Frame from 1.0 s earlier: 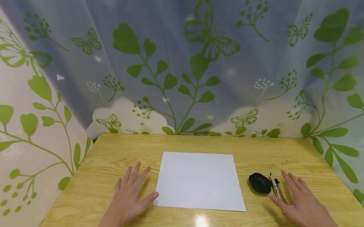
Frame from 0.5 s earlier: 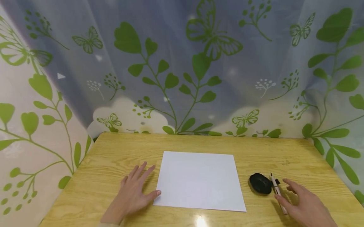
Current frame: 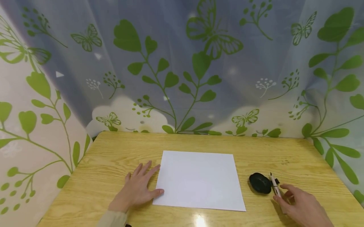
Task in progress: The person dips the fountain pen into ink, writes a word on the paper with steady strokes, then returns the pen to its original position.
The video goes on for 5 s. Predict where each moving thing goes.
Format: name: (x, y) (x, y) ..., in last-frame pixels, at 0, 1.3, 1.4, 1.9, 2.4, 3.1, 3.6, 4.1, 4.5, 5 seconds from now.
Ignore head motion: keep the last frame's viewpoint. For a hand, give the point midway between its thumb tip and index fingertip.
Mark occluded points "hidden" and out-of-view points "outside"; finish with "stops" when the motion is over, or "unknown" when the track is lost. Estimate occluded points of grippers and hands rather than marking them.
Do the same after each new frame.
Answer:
pale pink fountain pen: (278, 192) (277, 191) (278, 191) (278, 190) (278, 187) (277, 188) (276, 189) (272, 190) (276, 191) (286, 193)
right hand: (272, 187) (269, 187) (269, 186) (271, 187) (272, 183) (267, 180) (265, 180) (265, 184) (266, 185) (271, 179)

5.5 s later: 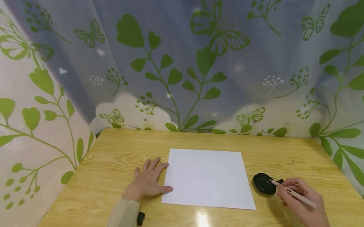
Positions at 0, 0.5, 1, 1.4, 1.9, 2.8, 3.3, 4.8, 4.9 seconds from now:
pale pink fountain pen: (293, 193) (292, 191) (287, 190) (283, 189) (281, 188) (280, 187) (280, 188) (290, 185) (290, 185)
right hand: (274, 181) (274, 180) (269, 180) (266, 180) (264, 180) (263, 182) (264, 182) (270, 175) (270, 174)

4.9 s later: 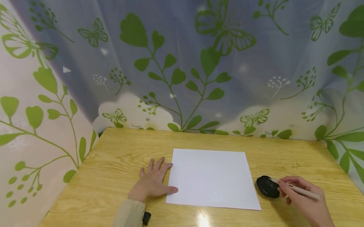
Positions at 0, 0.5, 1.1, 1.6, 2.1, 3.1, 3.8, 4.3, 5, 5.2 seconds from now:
pale pink fountain pen: (295, 189) (286, 184) (277, 181) (265, 179) (253, 176) (235, 167) (225, 163) (223, 163) (219, 162) (219, 162)
right hand: (274, 177) (266, 174) (256, 172) (245, 169) (235, 167) (220, 162) (213, 159) (211, 159) (208, 159) (207, 159)

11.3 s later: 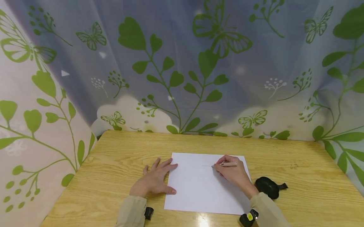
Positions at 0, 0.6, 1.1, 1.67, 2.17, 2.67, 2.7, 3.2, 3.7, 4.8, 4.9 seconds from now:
pale pink fountain pen: (226, 165) (228, 164) (229, 165) (231, 165) (233, 165) (234, 165) (234, 165) (234, 165) (235, 165) stops
right hand: (215, 163) (216, 163) (218, 164) (219, 163) (221, 163) (222, 164) (222, 164) (222, 164) stops

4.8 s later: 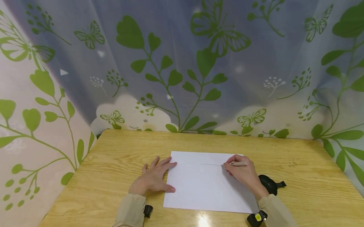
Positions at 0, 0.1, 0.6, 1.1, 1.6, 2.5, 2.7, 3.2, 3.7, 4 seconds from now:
pale pink fountain pen: (236, 164) (236, 164) (238, 164) (237, 164) (236, 163) (226, 161) (225, 160) stops
right hand: (224, 162) (224, 162) (225, 162) (225, 162) (224, 160) (215, 158) stops

